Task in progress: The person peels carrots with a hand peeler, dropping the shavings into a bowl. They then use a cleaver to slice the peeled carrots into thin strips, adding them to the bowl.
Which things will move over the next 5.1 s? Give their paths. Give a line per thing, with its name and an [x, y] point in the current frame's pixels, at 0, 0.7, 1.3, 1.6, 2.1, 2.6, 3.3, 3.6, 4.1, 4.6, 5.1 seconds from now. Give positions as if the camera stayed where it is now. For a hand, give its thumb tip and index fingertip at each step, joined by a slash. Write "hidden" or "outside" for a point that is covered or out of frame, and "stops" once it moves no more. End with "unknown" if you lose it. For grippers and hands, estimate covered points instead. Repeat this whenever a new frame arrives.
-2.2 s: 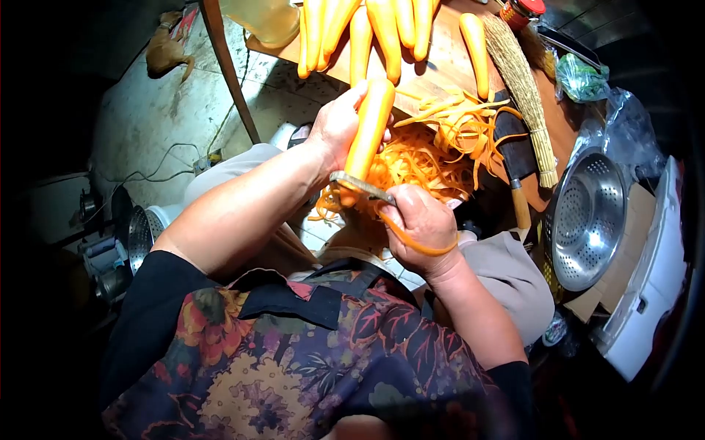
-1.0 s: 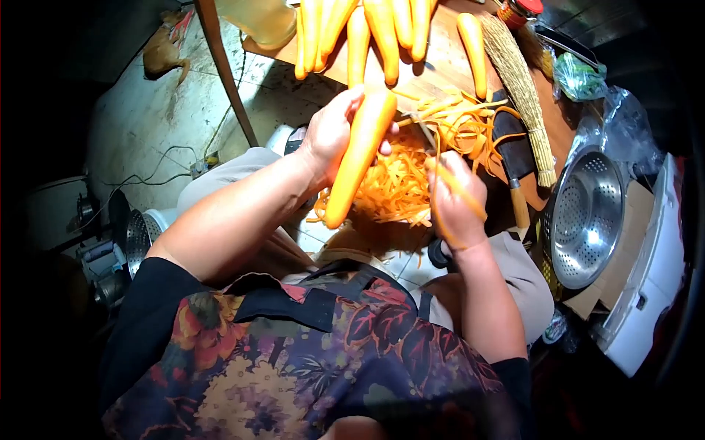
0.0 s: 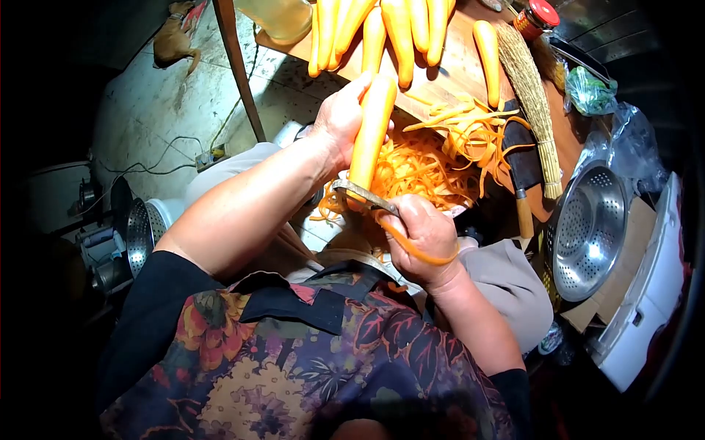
large peeled carrot: [371, 134] [370, 140] [374, 153] [376, 148] [370, 146] [383, 177] [392, 178] [384, 187] [375, 181] [379, 185] [380, 174]
metal hand peeler: [368, 197] [379, 186] [422, 143] [379, 183] [407, 146] [432, 133] [420, 140] [427, 143] [424, 147] [442, 143] [404, 164]
left hand: [365, 75]/[388, 95] [367, 75]/[390, 95] [375, 87]/[402, 109] [379, 84]/[396, 104] [369, 83]/[395, 102] [401, 114]/[418, 137] [397, 107]/[421, 133] [397, 117]/[414, 142] [384, 117]/[397, 142] [394, 119]/[408, 147] [387, 105]/[407, 134]
right hand: [385, 214]/[393, 208] [394, 209]/[401, 202] [424, 181]/[434, 183] [400, 204]/[404, 201] [417, 184]/[421, 183] [440, 162]/[446, 170] [427, 174]/[435, 176] [433, 174]/[444, 177] [426, 174]/[431, 182] [445, 168]/[450, 176] [410, 200]/[417, 197]

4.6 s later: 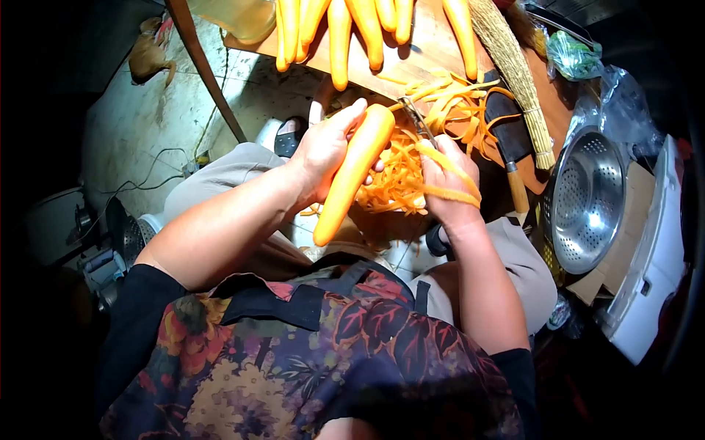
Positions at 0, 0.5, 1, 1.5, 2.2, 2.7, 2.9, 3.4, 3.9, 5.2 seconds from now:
large peeled carrot: [355, 172] [354, 160] [345, 145] [362, 188] [362, 180] [342, 135] [356, 176] [339, 135] [348, 166] [356, 180]
metal hand peeler: [418, 121] [377, 147] [372, 144] [423, 120] [418, 116] [334, 202] [405, 125] [339, 196] [414, 119] [415, 117]
left hand: [362, 102]/[382, 129] [353, 88]/[379, 115] [337, 73]/[368, 96] [382, 107]/[405, 141] [377, 101]/[398, 134] [334, 68]/[359, 88] [371, 94]/[389, 123] [331, 66]/[357, 87] [357, 86]/[384, 113] [378, 102]/[398, 136]
right hand: [424, 147]/[430, 154] [387, 184]/[394, 180] [391, 177]/[393, 179] [428, 147]/[434, 151] [421, 145]/[428, 153] [362, 210]/[366, 206] [411, 155]/[413, 162] [364, 207]/[369, 204] [418, 149]/[423, 158] [415, 163]/[418, 162]

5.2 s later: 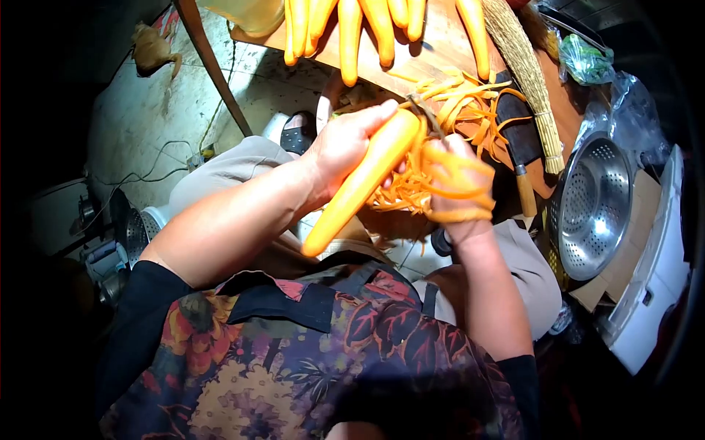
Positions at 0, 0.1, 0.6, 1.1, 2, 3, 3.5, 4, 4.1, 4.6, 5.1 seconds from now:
large peeled carrot: [365, 179] [366, 187] [335, 138] [321, 168] [295, 283] [305, 186] [303, 187] [294, 187] [291, 191] [271, 211] [253, 226]
metal hand peeler: [426, 117] [437, 117] hidden hidden [393, 200] [559, 106] [548, 76] [547, 92] stops
straw hand broom: [525, 80] [525, 80] [525, 80] [525, 80] [525, 80] [525, 80] [525, 80] [525, 81] [524, 108] [464, 177] [462, 192]
bunch of carrot peels: [467, 103] [467, 103] [467, 103] [467, 103] [467, 103] [467, 103] [467, 103] [467, 103] [467, 103] [402, 135] hidden
left hand: [389, 100]/[409, 135] [401, 109]/[421, 149] [342, 56]/[383, 80] [318, 91]/[351, 105] [279, 235]/[312, 242] [303, 95]/[336, 121] [300, 109]/[320, 114] [291, 107]/[313, 113] [283, 105]/[304, 111] [250, 139]/[270, 145] [228, 164]/[247, 168]
right hand: [425, 163]/[429, 163] [442, 152]/[441, 153] [411, 183]/[418, 182] [414, 211]/[418, 200] [388, 266]/[393, 262] [563, 129]/[562, 118] [541, 94]/[553, 82] [536, 129]/[553, 102] [528, 151]/[546, 125] [478, 246]/[501, 212] [456, 239]/[479, 211]

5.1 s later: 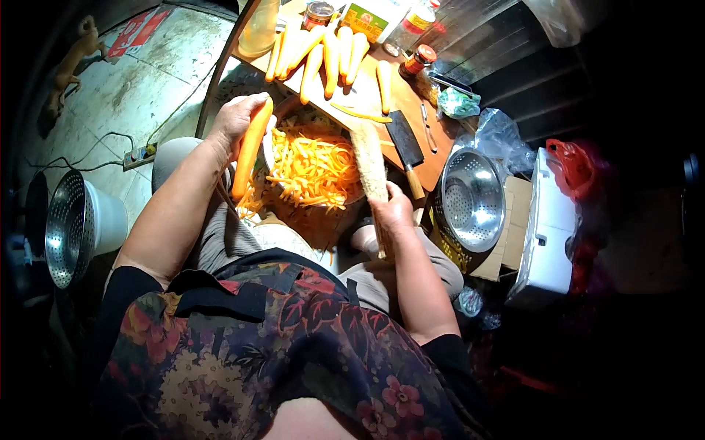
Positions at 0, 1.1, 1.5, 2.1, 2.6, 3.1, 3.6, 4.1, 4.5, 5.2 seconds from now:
large peeled carrot: [251, 147] [236, 149] [240, 148] [243, 146] [244, 147] [244, 145] [247, 147] [260, 145] [281, 144] [300, 137]
straw hand broom: [372, 174] [385, 164] [380, 162] [381, 160] [363, 158] [383, 157] [372, 147] [380, 154] [423, 148] [430, 122]
left hand: [267, 93]/[268, 105] [249, 95]/[252, 103] [255, 94]/[260, 101] [257, 95]/[263, 99] [259, 97]/[264, 100] [260, 95]/[264, 100] [265, 98]/[268, 103] [276, 99]/[281, 103] [297, 97]/[302, 103] [333, 113]/[326, 108]
right hand: [372, 199]/[385, 184] [380, 171]/[383, 164] [379, 172]/[380, 159] [385, 172]/[385, 160] [376, 173]/[375, 160] [386, 160]/[382, 158] [376, 154]/[375, 146] [389, 172]/[392, 154] [420, 159]/[429, 152] [427, 154]/[439, 145]

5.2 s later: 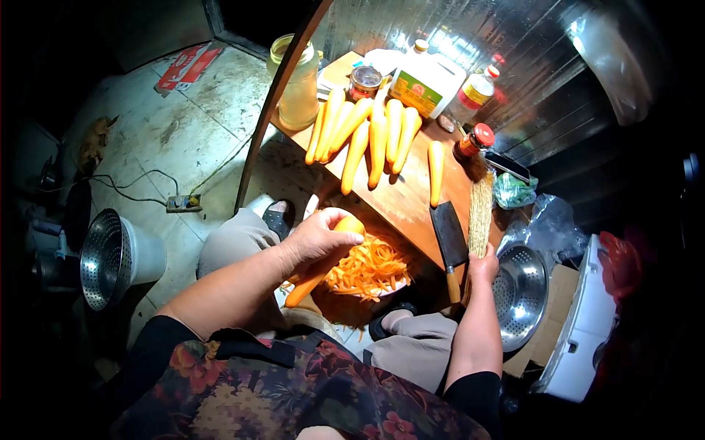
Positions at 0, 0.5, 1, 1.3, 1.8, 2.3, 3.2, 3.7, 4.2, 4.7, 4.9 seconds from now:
large peeled carrot: [326, 261] [332, 256] [328, 250] [333, 250] [353, 251] [346, 247] [336, 247] [389, 202] [414, 170] stops
straw hand broom: [480, 214] [477, 233] stops
cleaver with wooden handle: [448, 233] [448, 231] [447, 237] [432, 238] [390, 246] [370, 241] [383, 255] [460, 211] [477, 222] [470, 217] [483, 217]
peeled carrot: [435, 170] [435, 170] [435, 170] [435, 170] [435, 170] [435, 170] [435, 170] [435, 170] [435, 170] [447, 157] [456, 168]
left hand: [363, 239]/[359, 226] [369, 237]/[362, 220] [364, 225]/[362, 222] [370, 242]/[364, 227] [384, 239]/[387, 240] [376, 252]/[378, 244] [373, 250]/[369, 237] [410, 198]/[402, 169] [436, 159]/[434, 146] [451, 168]/[435, 150] [454, 177]/[453, 160]
right hand: [472, 253]/[486, 243] [451, 263]/[459, 258] [446, 274]/[459, 265] [434, 282]/[445, 273] [404, 302]/[413, 282] [396, 300]/[406, 274] [387, 303]/[388, 292] [432, 269]/[437, 258] [449, 273]/[449, 262] [444, 271]/[448, 266] [454, 272]/[463, 253]

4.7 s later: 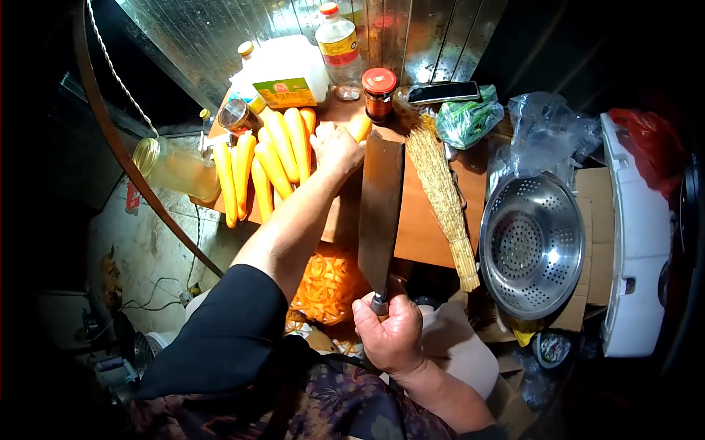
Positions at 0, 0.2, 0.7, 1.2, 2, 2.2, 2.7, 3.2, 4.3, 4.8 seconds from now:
cleaver with wooden handle: [380, 211] [392, 207] [257, 300] [232, 329] [301, 290] [306, 267] [330, 251] [315, 245] [295, 261] [247, 299]
peeled carrot: [355, 134] [355, 147] [267, 313] [249, 334] [251, 333] [287, 291] [356, 186] [368, 183] stops
peeled carrot: [297, 141] [297, 141] [297, 141] [297, 141] [297, 141] [297, 141] [297, 141] [294, 139] [273, 268] [269, 287]
left hand: [366, 143]/[340, 134] [362, 159]/[353, 137] [283, 296]/[285, 295] [263, 325]/[266, 318] [256, 324]/[258, 309] [295, 278]/[297, 261] [373, 172]/[345, 146] [310, 145]/[290, 124] [252, 269]/[275, 254] [266, 291]/[275, 270]
right hand: [358, 306]/[367, 295] [367, 308]/[376, 275] [327, 349]/[313, 324] [300, 371]/[282, 346] [327, 345]/[328, 327] [324, 338]/[325, 312] [345, 331]/[352, 297] [332, 331]/[338, 295] [333, 327]/[323, 301] [317, 339]/[295, 314]

